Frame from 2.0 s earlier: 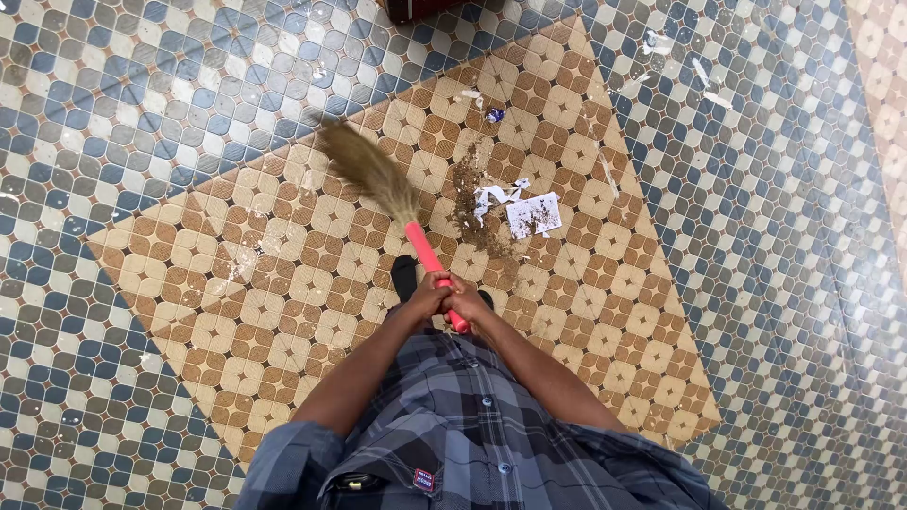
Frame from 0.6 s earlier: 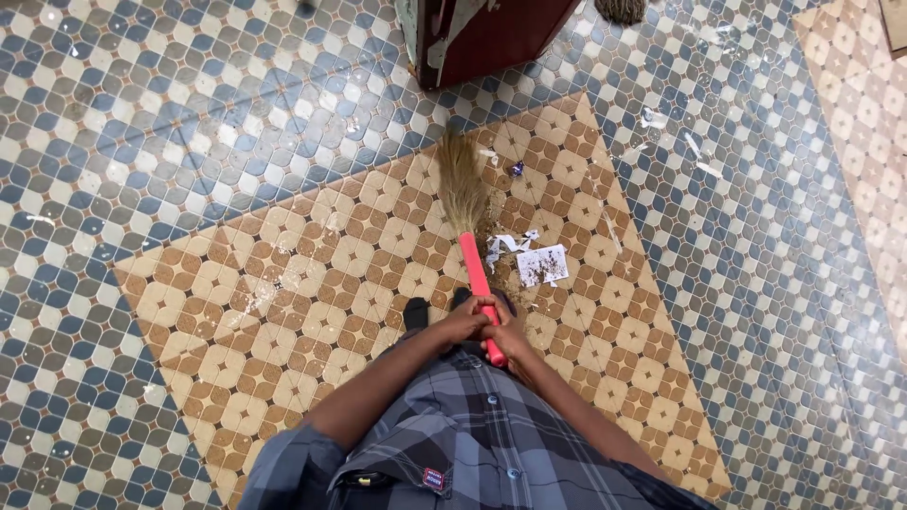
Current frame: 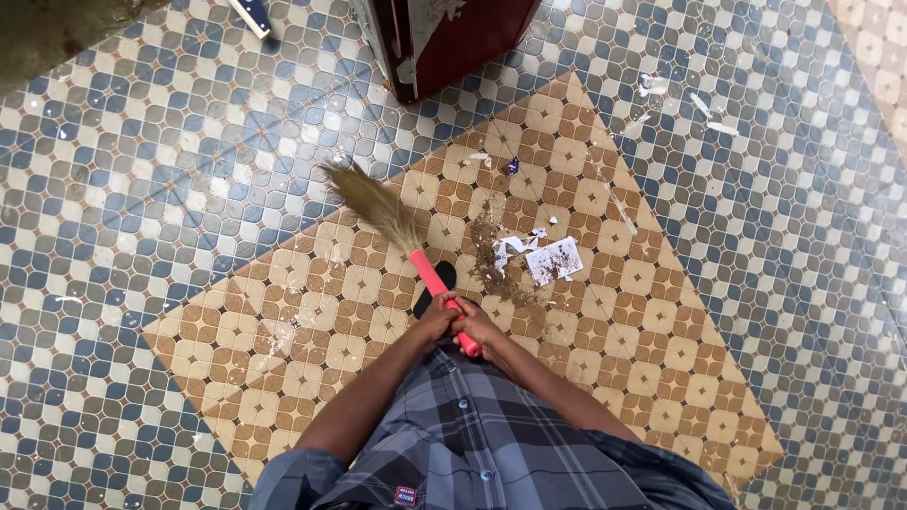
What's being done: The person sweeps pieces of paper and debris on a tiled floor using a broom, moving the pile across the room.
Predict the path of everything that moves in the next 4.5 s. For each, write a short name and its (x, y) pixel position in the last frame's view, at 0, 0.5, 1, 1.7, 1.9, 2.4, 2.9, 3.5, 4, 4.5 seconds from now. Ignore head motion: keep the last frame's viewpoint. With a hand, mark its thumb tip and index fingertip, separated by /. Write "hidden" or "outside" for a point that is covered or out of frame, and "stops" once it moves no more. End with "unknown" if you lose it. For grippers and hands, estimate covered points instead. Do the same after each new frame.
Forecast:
grass broom with pink handle: (417, 254) (486, 191) (462, 184) (475, 147) (450, 157) (499, 161) (446, 177) (479, 236) (415, 299) (365, 334)
left hand: (460, 310)/(457, 292) (500, 274)/(502, 258) (476, 256)/(478, 245) (452, 231)/(463, 226) (441, 230)/(452, 227) (464, 230)/(474, 230) (395, 253)/(409, 252) (384, 282)/(407, 272) (303, 352)/(341, 355) (270, 341)/(285, 349)
right hand: (452, 330)/(451, 296) (485, 286)/(504, 253) (463, 267)/(476, 239) (439, 238)/(470, 220) (420, 235)/(450, 216) (446, 215)/(473, 208) (381, 242)/(415, 226) (359, 275)/(409, 279) (283, 337)/(341, 345) (258, 319)/(298, 333)

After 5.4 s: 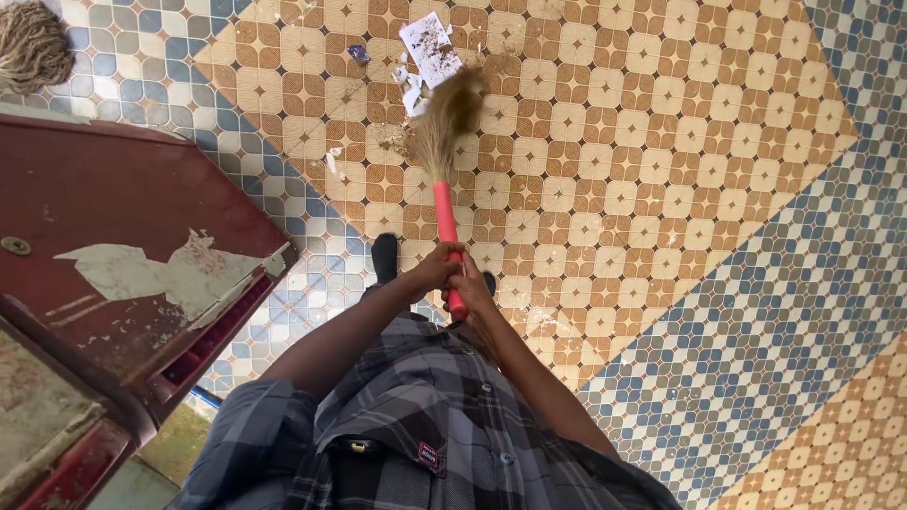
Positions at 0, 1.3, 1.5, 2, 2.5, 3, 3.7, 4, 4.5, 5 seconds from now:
grass broom with pink handle: (441, 186) (409, 196) (414, 178) (439, 233) (370, 202) (394, 159) (441, 182) (507, 224) (490, 193) (583, 162)
pile of paper scraps and debris: (424, 74) (412, 64) (404, 52) (388, 43) (388, 43) (365, 24) (383, 24) stops
left hand: (458, 267)/(462, 249) (419, 268)/(422, 255) (425, 268)/(429, 250) (447, 324)/(455, 306) (390, 278)/(394, 261) (416, 281)/(419, 257) (466, 300)/(468, 272) (496, 323)/(502, 305) (488, 262)/(491, 249) (569, 272)/(574, 246)
right hand: (447, 282)/(459, 249) (406, 281)/(411, 250) (413, 280)/(422, 244) (437, 336)/(446, 303) (378, 297)/(385, 262) (402, 295)/(419, 248) (450, 312)/(461, 268) (478, 327)/(493, 296) (474, 267)/(478, 245) (552, 279)/(573, 246)

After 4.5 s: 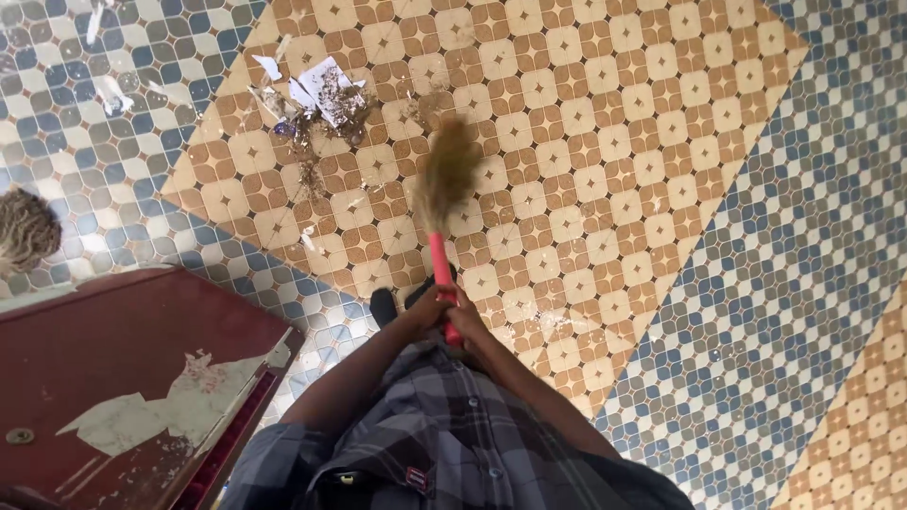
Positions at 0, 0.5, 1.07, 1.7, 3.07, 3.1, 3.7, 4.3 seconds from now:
grass broom with pink handle: (437, 237) (508, 184) (480, 154) (509, 97) (551, 76) (547, 73) outside outside
left hand: (456, 301)/(456, 287) (527, 290)/(528, 263) (491, 244)/(512, 218) (523, 208)/(528, 190) (551, 163)/(552, 162) (551, 164)/(551, 163) (580, 75)/(575, 62) (617, 57)/(619, 62)
right hand: (441, 311)/(440, 289) (512, 303)/(526, 263) (483, 235)/(487, 211) (511, 205)/(525, 181) (534, 132)/(529, 135) (533, 126)/(528, 130) (570, 68)/(566, 52) (600, 53)/(595, 50)

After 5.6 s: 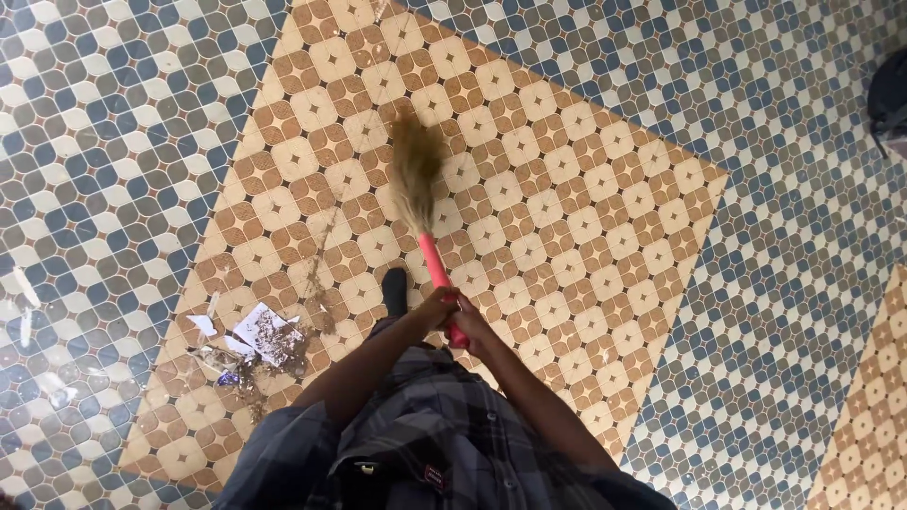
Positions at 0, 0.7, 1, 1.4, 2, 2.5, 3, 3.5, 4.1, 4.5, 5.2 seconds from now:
grass broom with pink handle: (425, 237) (488, 233) (437, 203) (474, 134) (492, 118) (539, 69) (482, 32) outside outside outside outside
left hand: (462, 301)/(463, 289) (505, 308)/(508, 294) (471, 267)/(471, 253) (510, 247)/(520, 228) (522, 181)/(520, 171) (568, 169)/(564, 151) (511, 101)/(510, 92) (526, 54)/(521, 41) (518, 26)/(514, 27) outside outside
right hand: (447, 318)/(444, 290) (481, 306)/(486, 288) (453, 275)/(449, 250) (507, 238)/(509, 212) (503, 186)/(500, 173) (551, 161)/(559, 141) (505, 99)/(501, 84) (519, 41)/(518, 23) (508, 25)/(499, 12) outside outside

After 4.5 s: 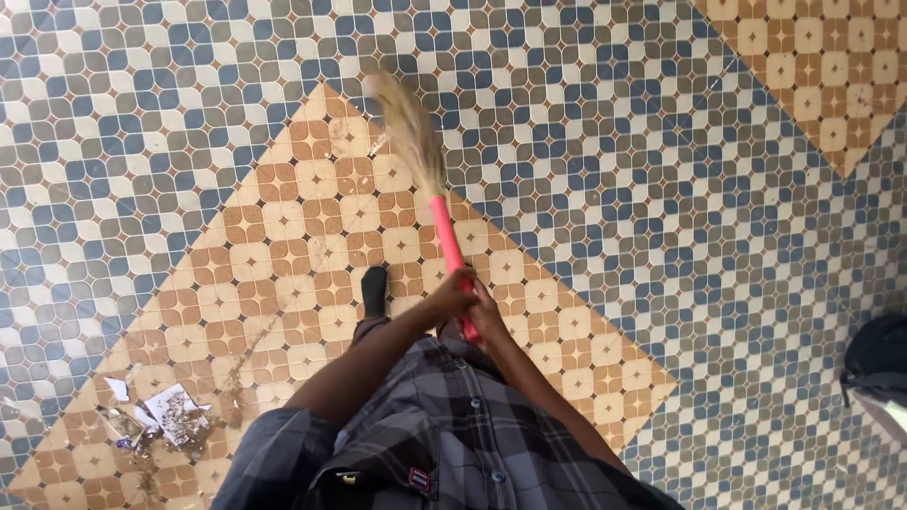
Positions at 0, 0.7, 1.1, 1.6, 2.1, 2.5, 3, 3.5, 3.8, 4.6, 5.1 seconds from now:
grass broom with pink handle: (438, 201) (490, 202) (487, 162) (496, 172) (429, 98) (517, 79) (485, 55) (603, 35) (555, 38) (576, 0) outside
left hand: (478, 300)/(473, 275) (515, 274)/(511, 252) (528, 262)/(518, 233) (538, 240)/(534, 224) (510, 179)/(496, 163) (557, 162)/(552, 146) (554, 116)/(543, 104) (636, 106)/(631, 99) (616, 85)/(607, 79) (628, 51)/(618, 40) outside
right hand: (460, 303)/(464, 278) (499, 280)/(495, 258) (521, 268)/(517, 238) (520, 250)/(517, 223) (497, 189)/(492, 159) (538, 167)/(540, 141) (548, 123)/(535, 105) (624, 107)/(613, 92) (609, 95)/(593, 78) (615, 56)/(603, 37) outside

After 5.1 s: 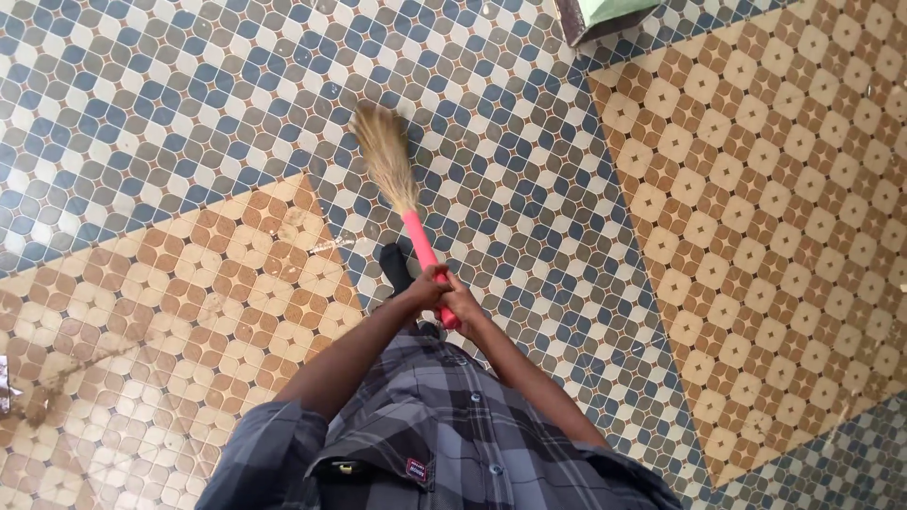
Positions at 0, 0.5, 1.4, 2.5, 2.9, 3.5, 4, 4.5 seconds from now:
grass broom with pink handle: (411, 214) (462, 199) (469, 130) (479, 98) (369, 94) (377, 51) (329, 40) (316, 101)
left hand: (453, 283)/(448, 263) (486, 270)/(490, 254) (516, 197)/(517, 183) (527, 149)/(531, 147) (436, 121)/(444, 118) (438, 77)/(450, 80) (387, 31)/(369, 44) (386, 24)/(387, 46)
right hand: (440, 299)/(441, 268) (466, 277)/(465, 253) (509, 209)/(501, 190) (513, 157)/(507, 150) (424, 119)/(420, 129) (425, 86)/(420, 94) (388, 36)/(384, 41) outside/(384, 13)

